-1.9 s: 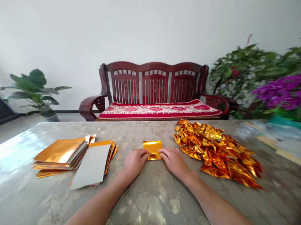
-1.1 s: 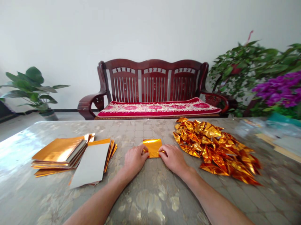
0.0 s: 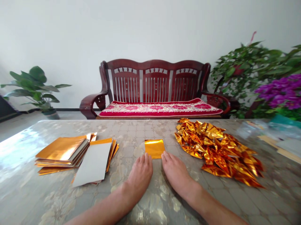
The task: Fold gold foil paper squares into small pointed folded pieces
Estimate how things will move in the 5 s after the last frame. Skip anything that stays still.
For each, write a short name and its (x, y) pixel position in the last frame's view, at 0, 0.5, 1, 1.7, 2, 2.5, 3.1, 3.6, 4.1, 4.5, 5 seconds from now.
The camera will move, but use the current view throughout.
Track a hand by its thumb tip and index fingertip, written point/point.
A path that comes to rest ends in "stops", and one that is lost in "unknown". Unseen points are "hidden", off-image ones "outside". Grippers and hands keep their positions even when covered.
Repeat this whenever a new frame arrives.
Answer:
left hand: (146, 166)/(151, 159) (147, 162)/(148, 162) (151, 158)/(151, 159) (151, 149)/(153, 152) (158, 153)/(158, 157) (150, 152)/(153, 148) (150, 153)/(155, 151) (148, 157)/(152, 158) (150, 156)/(149, 160) (149, 153)/(147, 158) (149, 152)/(146, 156)
right hand: (167, 162)/(160, 156) (168, 157)/(166, 159) (168, 154)/(166, 157) (158, 156)/(156, 145) (162, 153)/(154, 148) (164, 152)/(158, 148) (168, 149)/(161, 146) (167, 155)/(159, 153) (161, 158)/(159, 158) (162, 153)/(161, 155) (163, 153)/(164, 156)

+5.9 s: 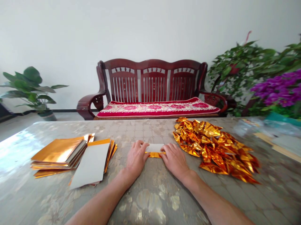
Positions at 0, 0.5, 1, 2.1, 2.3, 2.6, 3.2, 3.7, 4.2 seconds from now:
gold foil paper sheet: (155, 151) (155, 150) (156, 152) (154, 160) (154, 160) (154, 159) (151, 159) (152, 157) (151, 155)
left hand: (148, 152)/(149, 149) (148, 164)/(153, 158) (146, 162)/(148, 161) (150, 159)/(151, 158) (149, 156)/(149, 158) (149, 153)/(149, 156) (147, 153)/(150, 155) (147, 154)/(151, 154) (142, 154)/(149, 153)
right hand: (162, 152)/(162, 152) (161, 159)/(157, 157) (164, 162)/(163, 165) (160, 157)/(158, 156) (160, 155)/(160, 156) (160, 152)/(160, 153) (160, 165)/(160, 166) (160, 157)/(158, 156) (160, 153)/(159, 155)

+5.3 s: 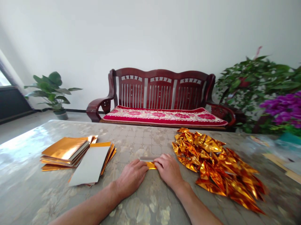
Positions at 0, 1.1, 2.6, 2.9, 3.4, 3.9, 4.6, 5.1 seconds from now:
left hand: (146, 171)/(149, 172) (144, 166)/(145, 170) (139, 163)/(141, 156) (139, 161)/(140, 156) (140, 161)/(141, 160) (149, 180)/(153, 173) (152, 185)/(155, 169) (153, 186)/(155, 167)
right hand: (156, 161)/(154, 162) (158, 161)/(154, 162) (161, 162)/(160, 165) (161, 163)/(159, 165) (161, 163)/(160, 165) (161, 162)/(161, 165) (162, 162)/(163, 162) (160, 163)/(158, 165)

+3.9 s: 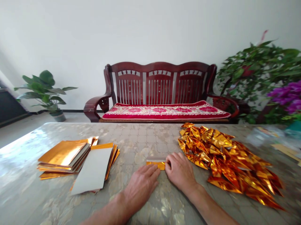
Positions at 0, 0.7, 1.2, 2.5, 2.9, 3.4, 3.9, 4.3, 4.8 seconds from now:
left hand: (158, 181)/(161, 173) (161, 187)/(162, 170) (162, 188)/(163, 167) (157, 180)/(157, 168) (145, 166)/(155, 165) (145, 160)/(154, 161) (145, 163)/(154, 162) (153, 166)/(156, 165) (152, 161)/(155, 163)
right hand: (168, 162)/(168, 164) (169, 161)/(170, 162) (167, 163)/(165, 165) (166, 162)/(165, 164) (160, 168)/(159, 170) (158, 170)/(159, 169) (159, 167)/(159, 171) (160, 165)/(160, 169) (158, 163)/(159, 166)

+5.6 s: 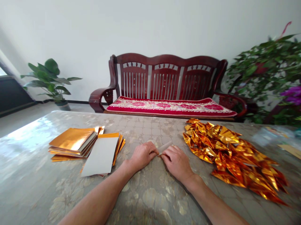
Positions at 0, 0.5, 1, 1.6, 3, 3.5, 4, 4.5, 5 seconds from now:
left hand: (155, 153)/(158, 155) (154, 154)/(158, 155) (155, 153)/(155, 157) (157, 154)/(158, 154) (158, 152)/(157, 154) (161, 155)/(161, 156) (163, 160)/(165, 159) (164, 163)/(163, 167) (167, 162)/(169, 157)
right hand: (163, 154)/(163, 157) (165, 153)/(164, 156) (165, 154)/(164, 156) (165, 154)/(165, 157) (166, 151)/(169, 157) (166, 153)/(170, 155) (167, 153)/(170, 154) (174, 149)/(173, 145) (173, 147)/(170, 143)

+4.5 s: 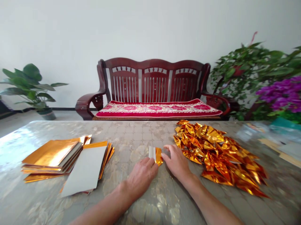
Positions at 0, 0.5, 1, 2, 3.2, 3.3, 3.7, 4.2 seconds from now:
gold foil paper sheet: (156, 155) (157, 155) (159, 162) (160, 166) (159, 171) stops
left hand: (155, 169)/(155, 173) (158, 168)/(160, 162) (161, 181)/(161, 172) (161, 184)/(160, 165) (161, 181)/(160, 166) stops
right hand: (164, 153)/(164, 149) (163, 151)/(161, 147) (163, 153)/(163, 156) (161, 157)/(160, 159) (160, 161)/(159, 165) stops

